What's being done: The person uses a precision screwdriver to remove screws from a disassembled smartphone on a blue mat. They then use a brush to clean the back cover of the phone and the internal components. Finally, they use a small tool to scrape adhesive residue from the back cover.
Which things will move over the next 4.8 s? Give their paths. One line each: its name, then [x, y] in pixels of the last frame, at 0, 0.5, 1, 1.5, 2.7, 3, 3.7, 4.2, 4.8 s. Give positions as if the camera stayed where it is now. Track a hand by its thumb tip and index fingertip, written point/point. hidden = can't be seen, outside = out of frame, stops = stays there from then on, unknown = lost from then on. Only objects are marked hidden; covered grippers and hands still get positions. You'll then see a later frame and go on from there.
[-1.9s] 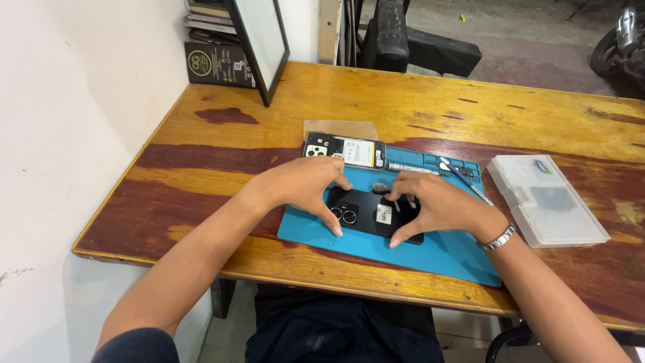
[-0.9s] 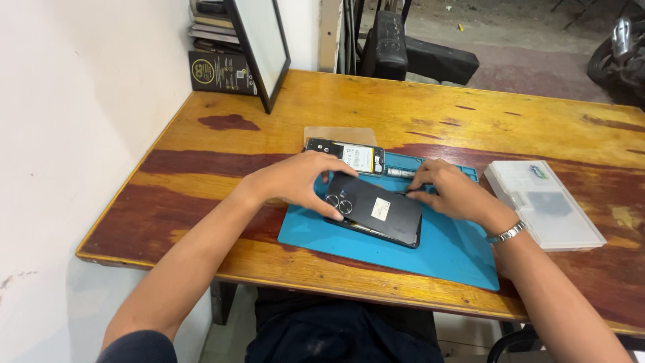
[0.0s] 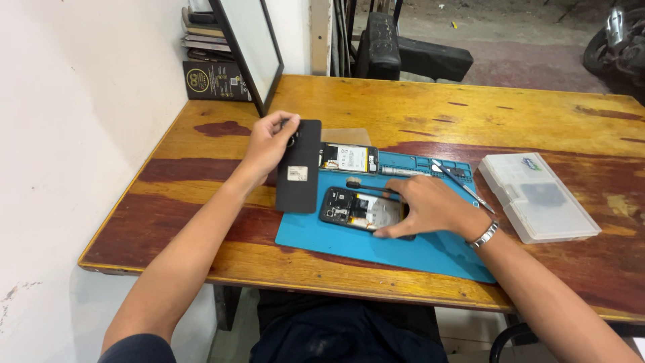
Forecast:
black phone back cover: [299, 165] [328, 193] [333, 200] [335, 202] [319, 182] [321, 177] [332, 175] stops
opened black smartphone body: [368, 213] [417, 193] [401, 189] stops
small black cleaning brush: [381, 190] [431, 158] [388, 160] [375, 172] [365, 181] [371, 200] [372, 180] [366, 180] [358, 205]
left hand: [297, 119]/[303, 123] [331, 148]/[330, 155] [316, 125]/[352, 151] [328, 133]/[361, 154] [297, 110]/[347, 130] [302, 115]/[353, 133] [304, 125]/[368, 154] [302, 125]/[365, 155] [299, 125]/[362, 154]
right hand: [379, 237]/[396, 199] [425, 175]/[430, 161] [388, 169]/[396, 161] [384, 183]/[362, 154] [380, 195]/[349, 173] [380, 208]/[378, 205] [377, 186]/[391, 190] [370, 190]/[383, 189] [361, 214]/[378, 211]

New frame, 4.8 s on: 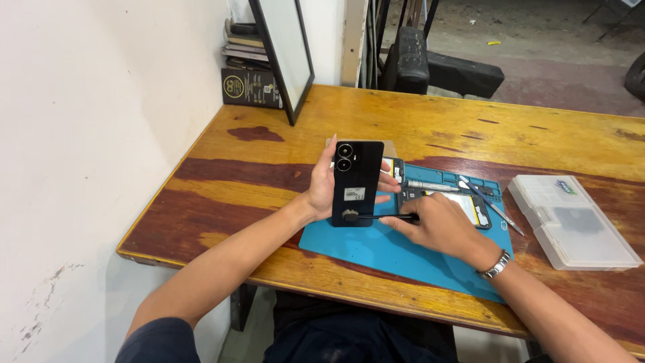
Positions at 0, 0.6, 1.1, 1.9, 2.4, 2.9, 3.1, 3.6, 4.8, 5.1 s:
small black cleaning brush: [383, 216] [382, 205] [377, 222] [391, 201] [388, 218] [381, 203] [391, 207] [374, 210] [388, 208] [379, 209]
left hand: [331, 135]/[390, 166] [334, 135]/[391, 168] [332, 134]/[390, 165] [336, 136]/[394, 173] [338, 135]/[386, 160] [329, 133]/[378, 162] [330, 134]/[377, 157] [327, 133]/[378, 163] [339, 139]/[383, 167] [332, 136]/[380, 157]
right hand: [385, 225]/[402, 223] [384, 214]/[397, 210] [375, 231]/[389, 221] [396, 208]/[410, 213] [393, 225]/[420, 231] [385, 209]/[406, 213] [395, 211]/[415, 214] [377, 213]/[398, 214] [392, 215]/[418, 223] [379, 214]/[401, 213]

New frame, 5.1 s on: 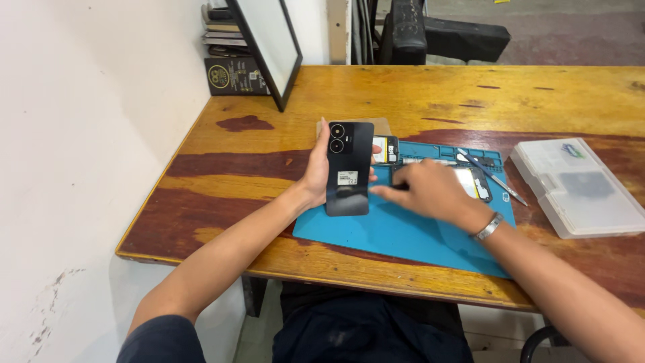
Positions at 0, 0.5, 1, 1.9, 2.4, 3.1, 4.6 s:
black phone back cover: [349, 169] [353, 172] [351, 179] [347, 189] stops
small black cleaning brush: [375, 190] [388, 169] [395, 161] [396, 157] [382, 172] [395, 155] [388, 162]
left hand: [319, 119]/[372, 135] [327, 119]/[379, 144] [343, 122]/[388, 137] [345, 128]/[391, 149] [344, 126]/[395, 155] [350, 135]/[388, 165] [346, 131]/[391, 148]
right hand: [374, 195]/[398, 192] [390, 176]/[417, 181] [392, 165]/[413, 177] [400, 161]/[426, 179] [382, 175]/[393, 184] [398, 155]/[421, 180] [386, 167]/[416, 185]

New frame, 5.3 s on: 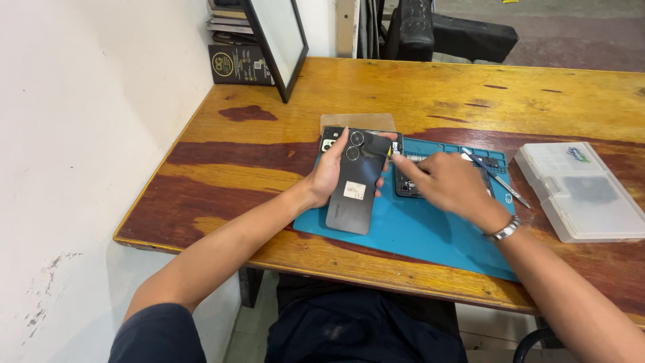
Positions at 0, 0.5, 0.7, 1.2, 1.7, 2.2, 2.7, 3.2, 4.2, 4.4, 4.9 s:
small black cleaning brush: [396, 158] [386, 155] [388, 157] [384, 157] [382, 163] [384, 171] [395, 162] [400, 150] [400, 163] [400, 153] [399, 163]
left hand: [346, 122]/[394, 135] [354, 124]/[404, 141] [351, 125]/[399, 141] [354, 125]/[402, 144] [353, 125]/[401, 143] [353, 125]/[401, 146] [359, 129]/[405, 156] [363, 133]/[397, 168] [362, 133]/[406, 160] [363, 131]/[401, 163] [366, 136]/[404, 164]
right hand: [399, 163]/[429, 197] [383, 162]/[409, 179] [388, 165]/[417, 181] [383, 164]/[409, 181] [381, 168]/[411, 182] [384, 176]/[415, 180] [397, 171]/[428, 170] [396, 159]/[431, 176] [398, 174]/[433, 179] [395, 165]/[432, 177] [400, 169]/[424, 172]

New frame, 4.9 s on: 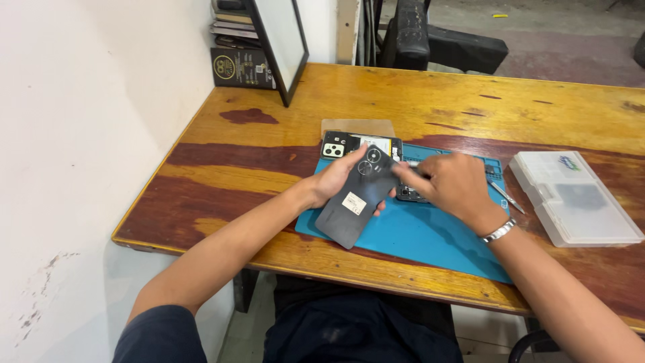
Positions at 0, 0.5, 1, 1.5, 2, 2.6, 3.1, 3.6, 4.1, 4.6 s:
small black cleaning brush: [398, 168] [406, 170] [403, 170] [390, 188] [414, 175] [407, 172] [397, 188] [417, 168] [411, 166] [391, 189]
left hand: [366, 142]/[403, 169] [368, 143]/[401, 181] [371, 147]/[405, 182] [374, 149]/[400, 187] [373, 153]/[399, 190] [372, 150]/[401, 188] [373, 152]/[396, 195] [370, 154]/[403, 187] [369, 150]/[404, 183] [366, 150]/[398, 179]
right hand: [399, 173]/[423, 177] [403, 170]/[431, 179] [419, 154]/[432, 172] [403, 175]/[422, 183] [416, 162]/[430, 175] [414, 164]/[432, 178] [412, 168]/[421, 180] [427, 151]/[436, 163] [415, 155]/[428, 175] [400, 173]/[416, 186]

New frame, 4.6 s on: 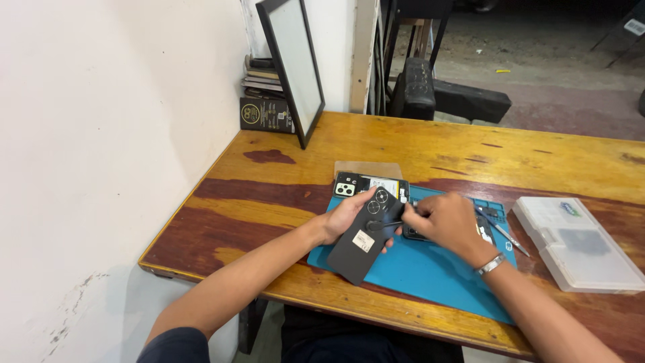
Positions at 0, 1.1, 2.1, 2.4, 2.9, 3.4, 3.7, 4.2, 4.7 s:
black phone back cover: [367, 235] [366, 231] [360, 233] [362, 236] [363, 240] [343, 252] [335, 254] [340, 248] [345, 248]
small black cleaning brush: [398, 223] [399, 220] [405, 218] [406, 218] [403, 223] [389, 240] [398, 236] [392, 231] [397, 226]
left hand: [375, 185]/[405, 213] [369, 179]/[400, 209] [378, 189]/[380, 196] [375, 177]/[396, 194] [377, 181]/[404, 207] [386, 207]/[390, 243] [383, 216]/[383, 245] [383, 220]/[371, 225] [387, 223]/[378, 222]
right hand: [407, 208]/[422, 221] [409, 207]/[428, 223] [414, 207]/[432, 223] [410, 209]/[424, 218] [406, 214]/[430, 230] [394, 228]/[419, 234] [409, 218]/[430, 224] [406, 215]/[421, 216] [411, 207]/[426, 212]

